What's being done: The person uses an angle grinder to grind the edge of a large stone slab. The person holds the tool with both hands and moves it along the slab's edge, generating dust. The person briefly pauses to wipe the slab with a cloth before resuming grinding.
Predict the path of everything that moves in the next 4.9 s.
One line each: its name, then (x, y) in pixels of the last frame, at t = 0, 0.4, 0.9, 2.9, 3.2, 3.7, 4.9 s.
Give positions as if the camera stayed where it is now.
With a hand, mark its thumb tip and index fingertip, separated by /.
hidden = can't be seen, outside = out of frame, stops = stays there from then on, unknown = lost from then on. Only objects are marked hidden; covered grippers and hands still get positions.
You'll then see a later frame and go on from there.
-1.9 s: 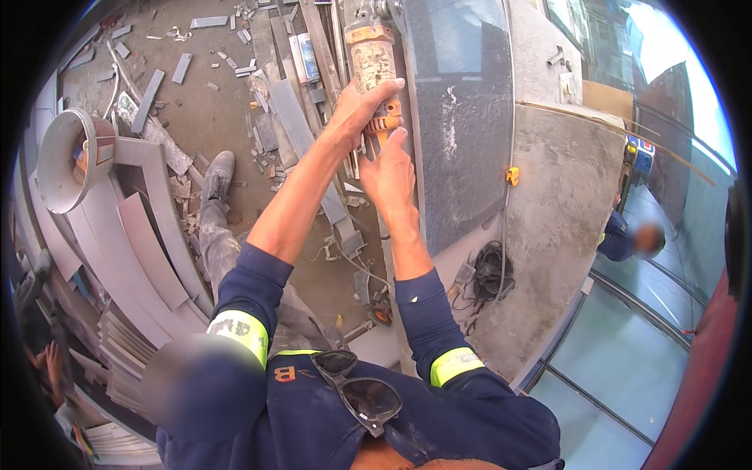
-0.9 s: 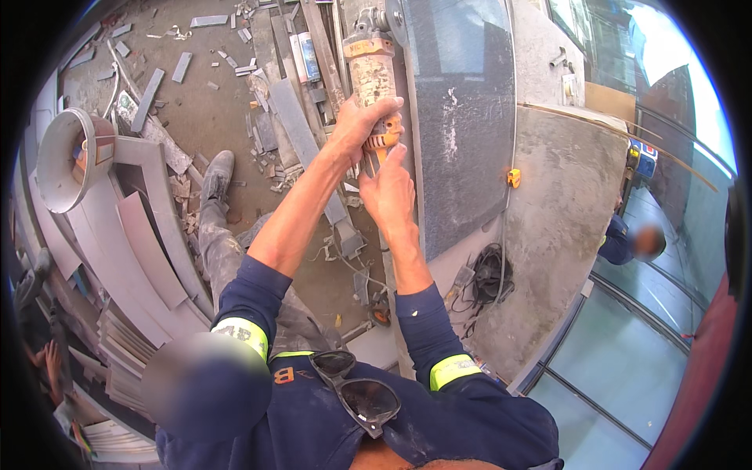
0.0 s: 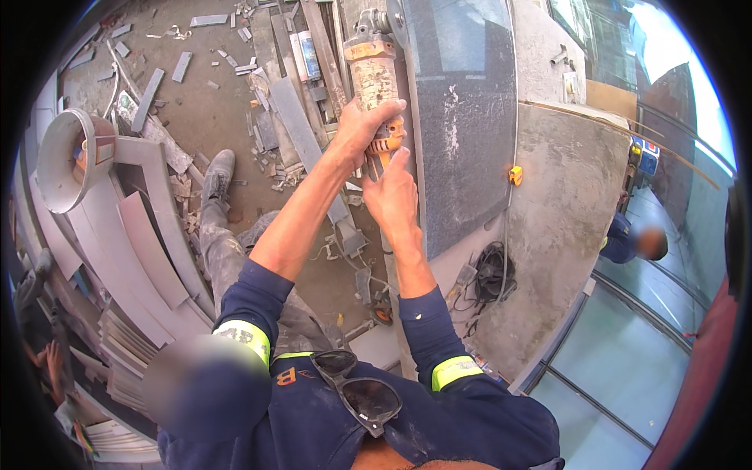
orange angle grinder: (376, 87) (374, 64) (375, 81) (372, 95) (373, 97) (373, 55) (375, 96)
left hand: (400, 104)/(392, 106) (397, 76)/(391, 81) (400, 101)/(390, 103) (396, 111)/(389, 115) (397, 116)/(391, 120) (396, 69)/(389, 78) (399, 113)/(389, 116)
right hand: (369, 175)/(396, 156) (367, 149)/(394, 131) (368, 169)/(396, 150) (363, 180)/(390, 162) (365, 188)/(392, 168) (363, 144)/(392, 126) (367, 184)/(393, 164)

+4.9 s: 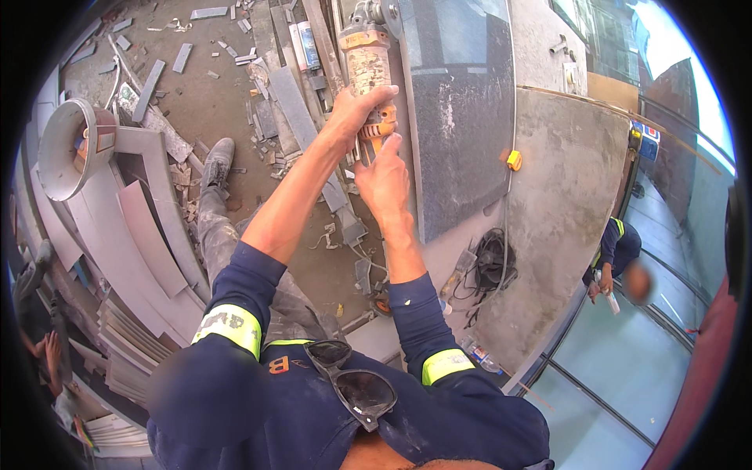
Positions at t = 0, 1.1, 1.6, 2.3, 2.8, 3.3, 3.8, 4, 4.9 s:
orange angle grinder: (370, 75) (371, 47) (374, 79) (371, 54) (370, 54) (373, 74) (375, 93) (374, 79) (374, 72)
left hand: (393, 91)/(385, 95) (393, 62)/(387, 70) (397, 97)/(390, 100) (395, 73)/(388, 80) (394, 69)/(388, 77) (396, 92)/(388, 94) (397, 110)/(390, 112) (397, 97)/(390, 100) (396, 90)/(388, 95)
right hand: (363, 162)/(389, 142) (362, 134)/(390, 115) (368, 164)/(394, 146) (366, 143)/(392, 125) (365, 142)/(392, 123) (364, 161)/(393, 141) (368, 179)/(395, 158) (369, 167)/(395, 146) (367, 164)/(393, 141)

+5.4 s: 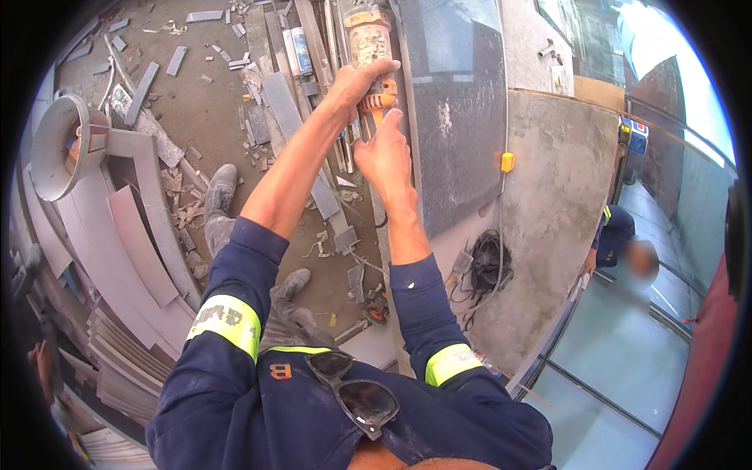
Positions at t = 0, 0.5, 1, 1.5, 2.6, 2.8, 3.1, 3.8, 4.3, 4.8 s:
orange angle grinder: (371, 52) (373, 89) (371, 47) (372, 72) (375, 96) (373, 84) (372, 52) (371, 66) (374, 88) (375, 104)
left hand: (395, 68)/(388, 76) (397, 104)/(388, 108) (395, 63)/(388, 72) (395, 90)/(387, 96) (397, 114)/(390, 118) (396, 101)/(388, 106) (395, 69)/(387, 76) (397, 83)/(387, 89) (397, 103)/(389, 107) (399, 123)/(390, 123)
right hand: (362, 143)/(390, 122) (366, 177)/(394, 154) (363, 138)/(388, 118) (366, 164)/(390, 143) (367, 185)/(393, 163) (367, 174)/(392, 153) (365, 144)/(390, 123) (366, 155)/(391, 135) (365, 173)/(393, 152) (369, 189)/(394, 169)

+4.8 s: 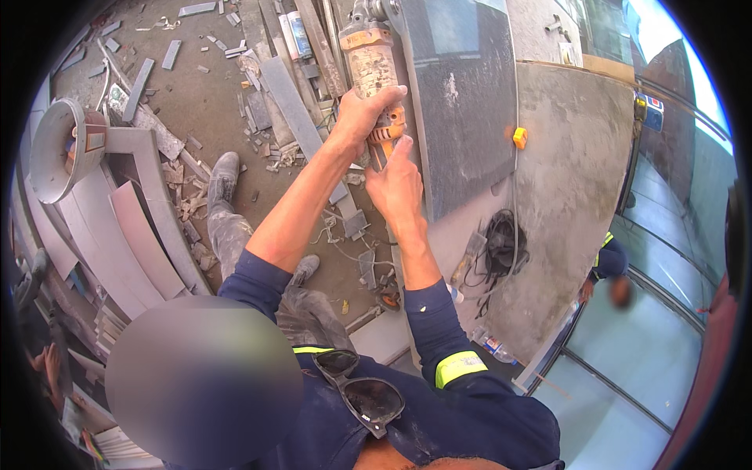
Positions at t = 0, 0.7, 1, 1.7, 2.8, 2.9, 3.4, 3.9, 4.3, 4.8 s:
orange angle grinder: (374, 74) (366, 30) (373, 71) (368, 37) (369, 40) (367, 30) (371, 76) (366, 36) (370, 56) (372, 73)
left hand: (400, 91)/(391, 94) (393, 48)/(386, 58) (398, 86)/(390, 91) (390, 55)/(386, 60) (392, 59)/(386, 63) (390, 49)/(386, 56) (394, 96)/(387, 98) (390, 55)/(383, 60) (393, 77)/(387, 81) (396, 96)/(389, 98)
right hand: (372, 165)/(398, 143) (366, 128)/(391, 106) (370, 162)/(395, 142) (364, 126)/(392, 105) (367, 131)/(396, 102) (365, 121)/(393, 94) (368, 166)/(397, 138) (362, 129)/(393, 101) (369, 150)/(398, 121) (367, 166)/(397, 137)

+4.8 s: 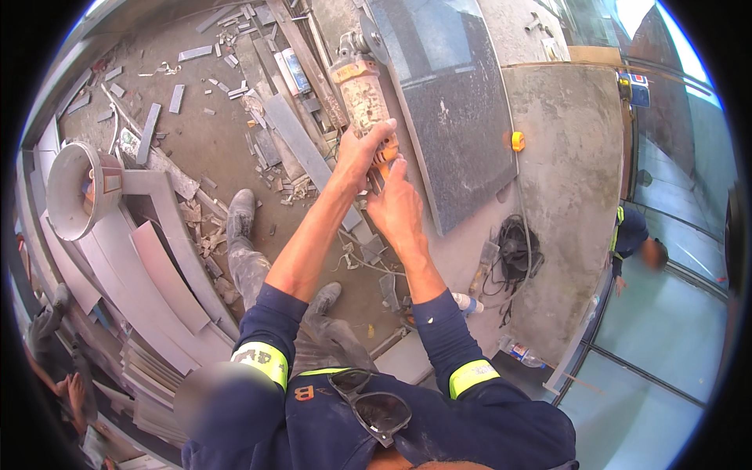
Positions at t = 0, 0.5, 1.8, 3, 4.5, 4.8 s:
orange angle grinder: (365, 103) (356, 67) (371, 115) (372, 117) (364, 92) (372, 115)
left hand: (390, 122)/(384, 125) (382, 82)/(376, 87) (395, 131)/(390, 134) (397, 134)/(392, 138) (388, 108)/(385, 113) (400, 137)/(393, 138)
right hand: (373, 190)/(397, 159) (368, 152)/(391, 124) (380, 196)/(402, 167) (384, 200)/(407, 169) (373, 177)/(397, 147) (384, 200)/(407, 170)

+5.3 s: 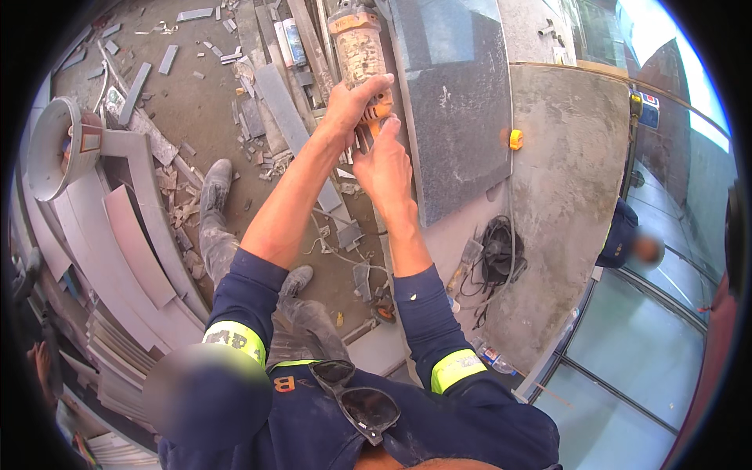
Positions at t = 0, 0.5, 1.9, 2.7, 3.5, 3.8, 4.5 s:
orange angle grinder: (362, 60) (366, 83) (369, 96) (363, 62) (363, 73) (364, 87) (362, 99)
left hand: (386, 79)/(382, 86) (391, 109)/(384, 109) (393, 121)/(385, 119) (387, 84)/(383, 91) (387, 95)/(381, 99) (388, 111)/(381, 114) (386, 117)/(379, 119)
right hand: (361, 150)/(388, 125) (362, 175)/(392, 146) (365, 186)/(396, 155) (361, 156)/(388, 128) (359, 161)/(385, 137) (360, 176)/(391, 149) (358, 188)/(387, 158)

